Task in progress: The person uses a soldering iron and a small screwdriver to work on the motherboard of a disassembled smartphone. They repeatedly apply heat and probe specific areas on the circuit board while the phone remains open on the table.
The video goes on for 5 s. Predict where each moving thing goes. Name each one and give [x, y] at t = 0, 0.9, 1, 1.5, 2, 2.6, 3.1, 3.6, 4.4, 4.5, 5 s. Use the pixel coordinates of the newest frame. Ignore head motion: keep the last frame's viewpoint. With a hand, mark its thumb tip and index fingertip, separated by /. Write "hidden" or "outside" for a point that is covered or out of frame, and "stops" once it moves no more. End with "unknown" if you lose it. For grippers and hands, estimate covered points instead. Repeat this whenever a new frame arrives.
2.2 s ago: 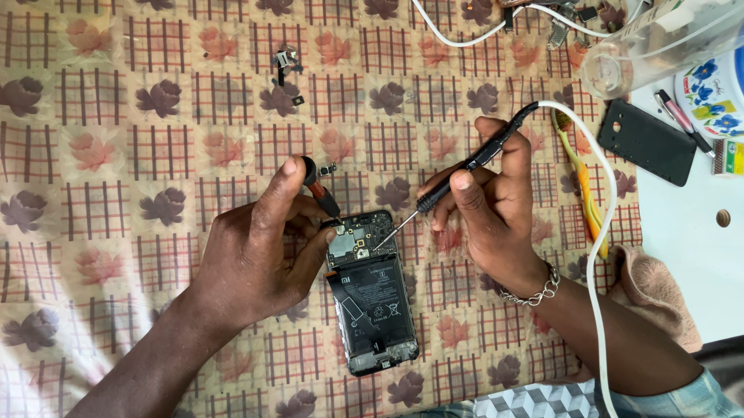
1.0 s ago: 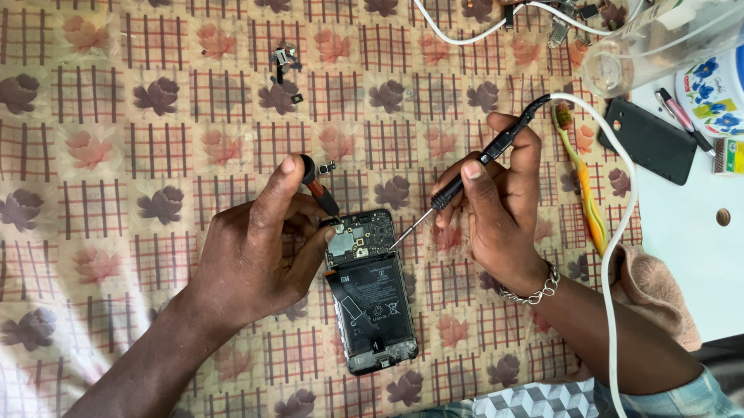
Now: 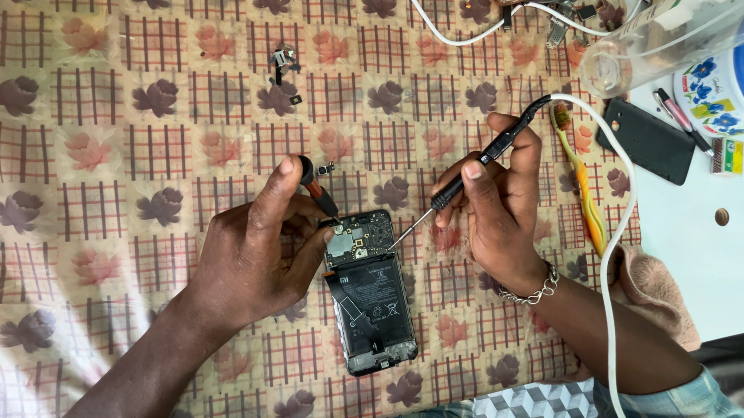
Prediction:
black soldering iron with white cord: [477, 165] [477, 164] [477, 164] [468, 167] [471, 166] [471, 166] [467, 168] [467, 168] [463, 171] [463, 171] [480, 167]
right hand: [473, 167]/[489, 125] [474, 166]/[490, 123] [474, 166]/[489, 124] [465, 169]/[478, 127] [469, 168]/[483, 125] [467, 169]/[483, 126] [465, 173]/[479, 130] [467, 172]/[480, 130] [463, 178]/[476, 131] [464, 177]/[476, 131] [479, 170]/[497, 127]

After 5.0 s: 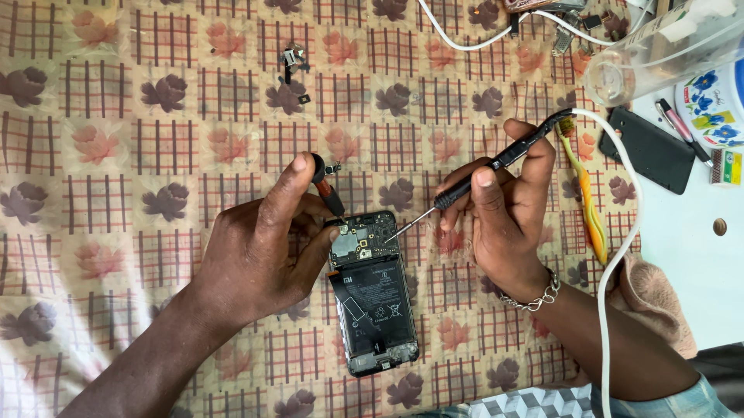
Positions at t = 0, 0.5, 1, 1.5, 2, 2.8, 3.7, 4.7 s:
black soldering iron with white cord: [486, 170] [485, 169] [488, 167] [498, 163] stops
right hand: [485, 172]/[504, 130] [483, 172]/[501, 129] [486, 170]/[506, 129] [495, 164]/[515, 123] [493, 169]/[513, 126] [494, 171]/[517, 127] stops

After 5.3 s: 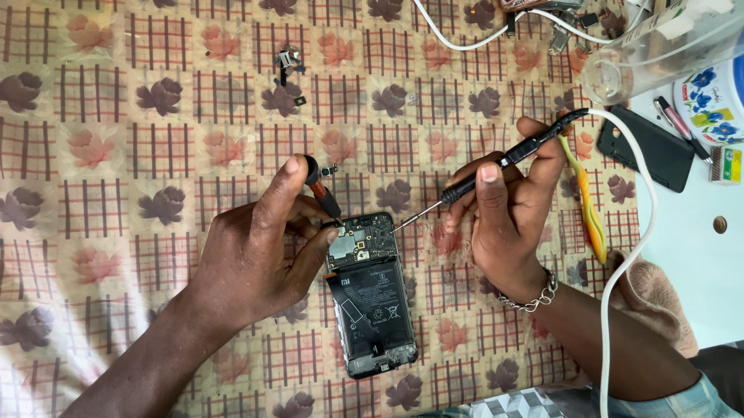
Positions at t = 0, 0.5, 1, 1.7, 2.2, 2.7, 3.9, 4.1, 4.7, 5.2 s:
black soldering iron with white cord: [496, 166] [502, 174] [506, 185] [507, 180] [507, 194] [511, 191] [505, 195] [503, 180] [496, 164] [494, 165]
right hand: [490, 168]/[516, 131] [488, 180]/[519, 140] [485, 190]/[521, 146] [487, 186]/[523, 144] [481, 204]/[521, 154] [492, 194]/[526, 158] [479, 203]/[519, 156] [483, 189]/[515, 142] [486, 170]/[508, 131] [484, 171]/[504, 137]

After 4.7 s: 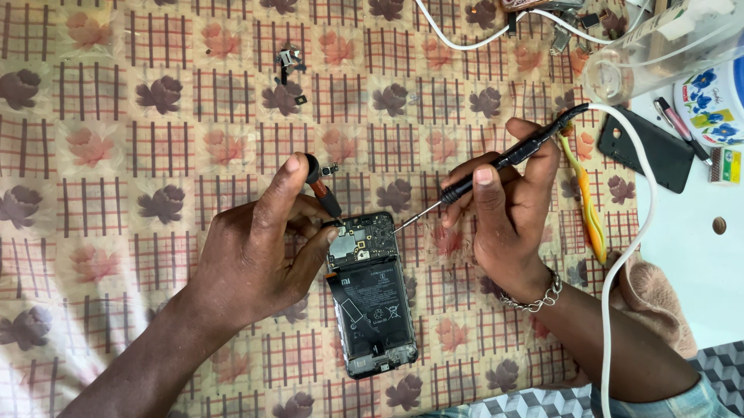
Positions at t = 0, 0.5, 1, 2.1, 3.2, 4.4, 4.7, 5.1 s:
small orange and black screwdriver: [320, 189] [319, 188] [318, 187] [318, 187] [318, 187] [311, 241] [321, 221] [321, 212]
left hand: [331, 233]/[292, 155] [330, 232]/[291, 154] [329, 231]/[290, 154] [329, 231]/[290, 154] [329, 230]/[290, 154] [328, 256]/[285, 232] [332, 238]/[293, 204] [333, 227]/[295, 197]
right hand: [487, 170]/[508, 132] [485, 172]/[504, 138] [491, 174]/[513, 139] [491, 173]/[513, 141] [493, 173]/[514, 143] [494, 168]/[508, 143] [495, 169]/[510, 143] [501, 173]/[521, 141]

